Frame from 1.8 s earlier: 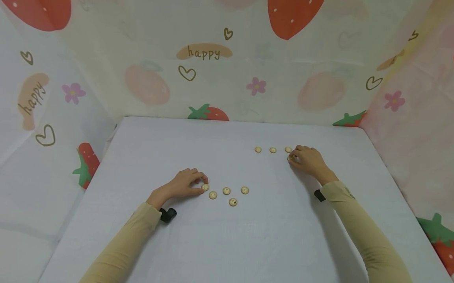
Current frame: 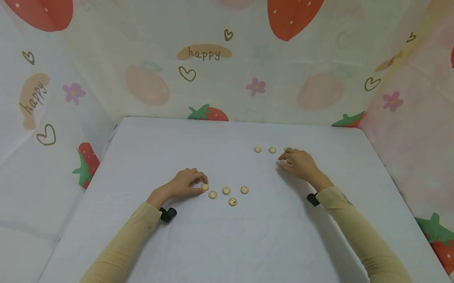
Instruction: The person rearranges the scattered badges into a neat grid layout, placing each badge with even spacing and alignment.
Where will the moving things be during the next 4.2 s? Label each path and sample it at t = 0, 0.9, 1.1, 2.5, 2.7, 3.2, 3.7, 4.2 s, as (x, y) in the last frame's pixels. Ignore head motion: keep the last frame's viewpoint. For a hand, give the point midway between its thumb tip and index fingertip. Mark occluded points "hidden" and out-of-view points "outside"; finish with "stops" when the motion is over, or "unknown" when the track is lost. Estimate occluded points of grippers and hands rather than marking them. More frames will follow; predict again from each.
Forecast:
round gold badge: (244, 189) (244, 189) (244, 189) (244, 190) (244, 191) (245, 190) (250, 185) (255, 180)
right hand: (273, 161) (255, 172) (251, 174) (241, 188) (241, 188) (242, 187) (246, 182) (251, 178)

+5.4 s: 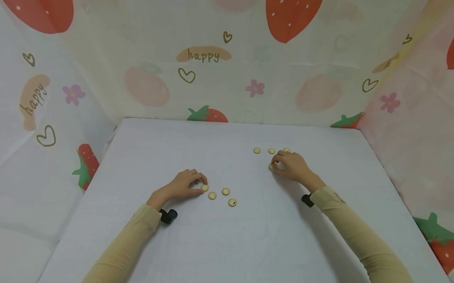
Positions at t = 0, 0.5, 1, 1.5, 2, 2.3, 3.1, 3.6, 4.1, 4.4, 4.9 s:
right hand: (267, 165) (270, 161) (267, 159) (267, 158) (268, 159) (267, 159) (265, 157) (257, 164) (246, 173) (241, 179) (234, 190)

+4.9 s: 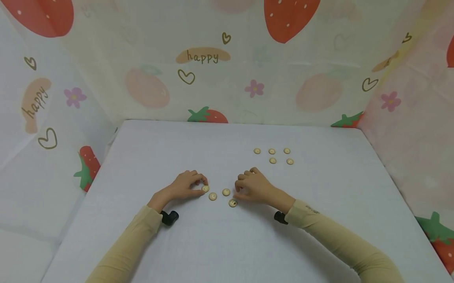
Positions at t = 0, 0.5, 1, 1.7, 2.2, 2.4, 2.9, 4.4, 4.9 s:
round gold badge with dark spot: (233, 203) (232, 203) (232, 203) (232, 201) (233, 201) (234, 200) (240, 193) (258, 168) (259, 165)
right hand: (234, 190) (231, 198) (231, 199) (230, 197) (231, 197) (232, 196) (237, 190) (254, 166) (254, 163)

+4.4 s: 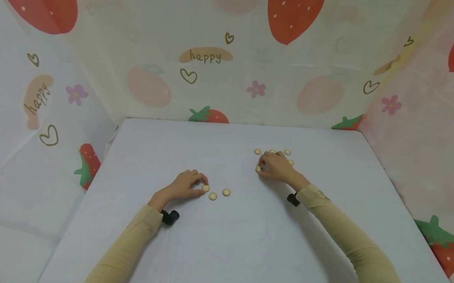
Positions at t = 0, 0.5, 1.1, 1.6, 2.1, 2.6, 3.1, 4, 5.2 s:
right hand: (254, 167) (255, 164) (254, 161) (255, 161) (255, 162) (254, 160) (253, 160) (255, 159) (239, 172)

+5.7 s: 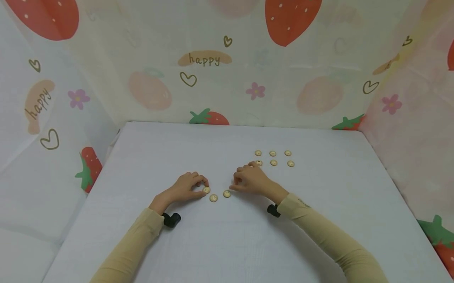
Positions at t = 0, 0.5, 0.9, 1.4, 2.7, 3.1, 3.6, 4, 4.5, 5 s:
round gold badge: (227, 193) (227, 193) (227, 194) (226, 194) (230, 192) (235, 190) (243, 186) (252, 182) (259, 177) (260, 175)
right hand: (231, 184) (227, 190) (226, 192) (225, 191) (228, 190) (232, 187) (240, 184) (248, 179) (255, 174) (256, 172)

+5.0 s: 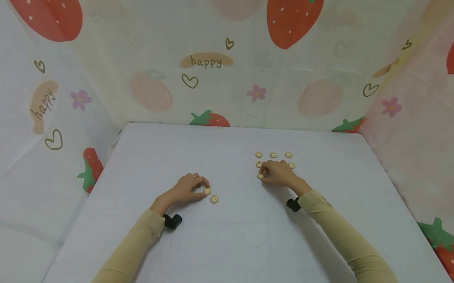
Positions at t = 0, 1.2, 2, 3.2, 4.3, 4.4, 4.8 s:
right hand: (257, 174) (255, 173) (256, 172) (254, 172) (218, 193) (217, 194) (213, 195)

